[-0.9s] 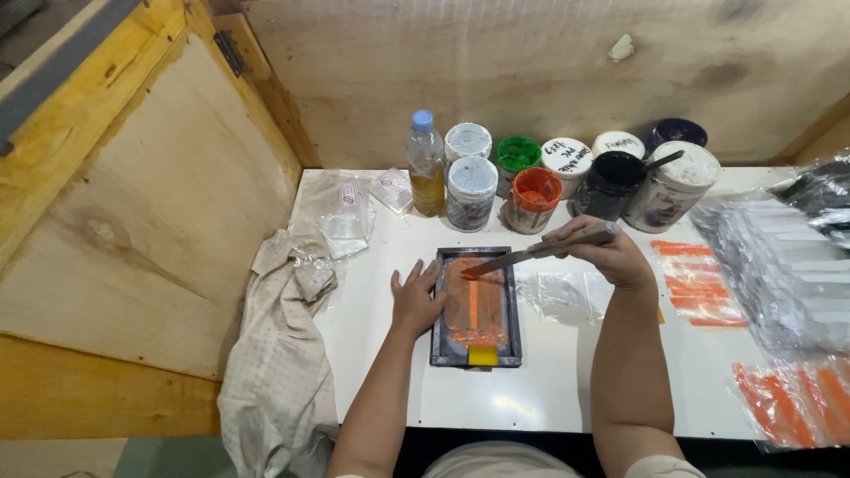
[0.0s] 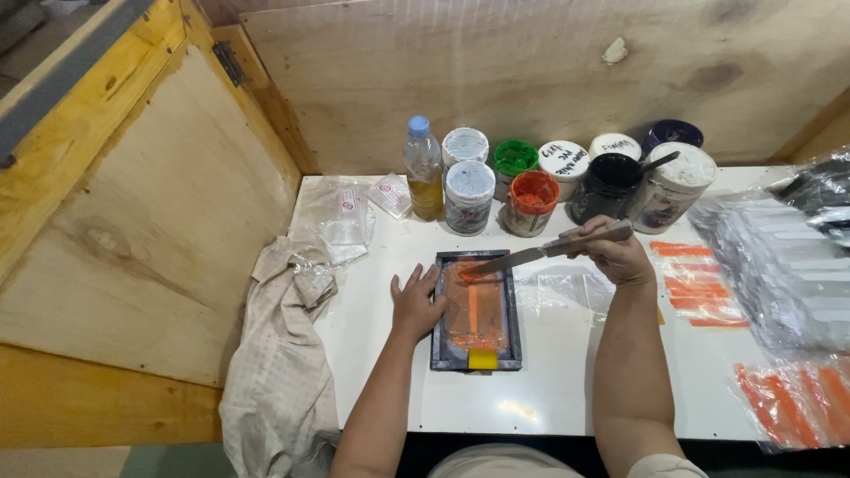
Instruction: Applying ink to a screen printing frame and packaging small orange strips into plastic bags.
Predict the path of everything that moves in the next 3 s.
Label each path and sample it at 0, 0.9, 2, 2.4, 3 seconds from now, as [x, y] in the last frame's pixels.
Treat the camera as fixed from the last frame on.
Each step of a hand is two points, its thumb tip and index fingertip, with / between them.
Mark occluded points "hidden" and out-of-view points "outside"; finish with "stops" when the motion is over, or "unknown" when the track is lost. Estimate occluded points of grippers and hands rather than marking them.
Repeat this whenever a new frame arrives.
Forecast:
metal ink spatula with wooden handle: [547, 250] [554, 254] [559, 244] [587, 225] [626, 207]
right hand: [581, 247]/[581, 232] [586, 253]/[592, 239] [599, 235]/[600, 224] [647, 211]/[631, 218] [691, 204]/[678, 199]

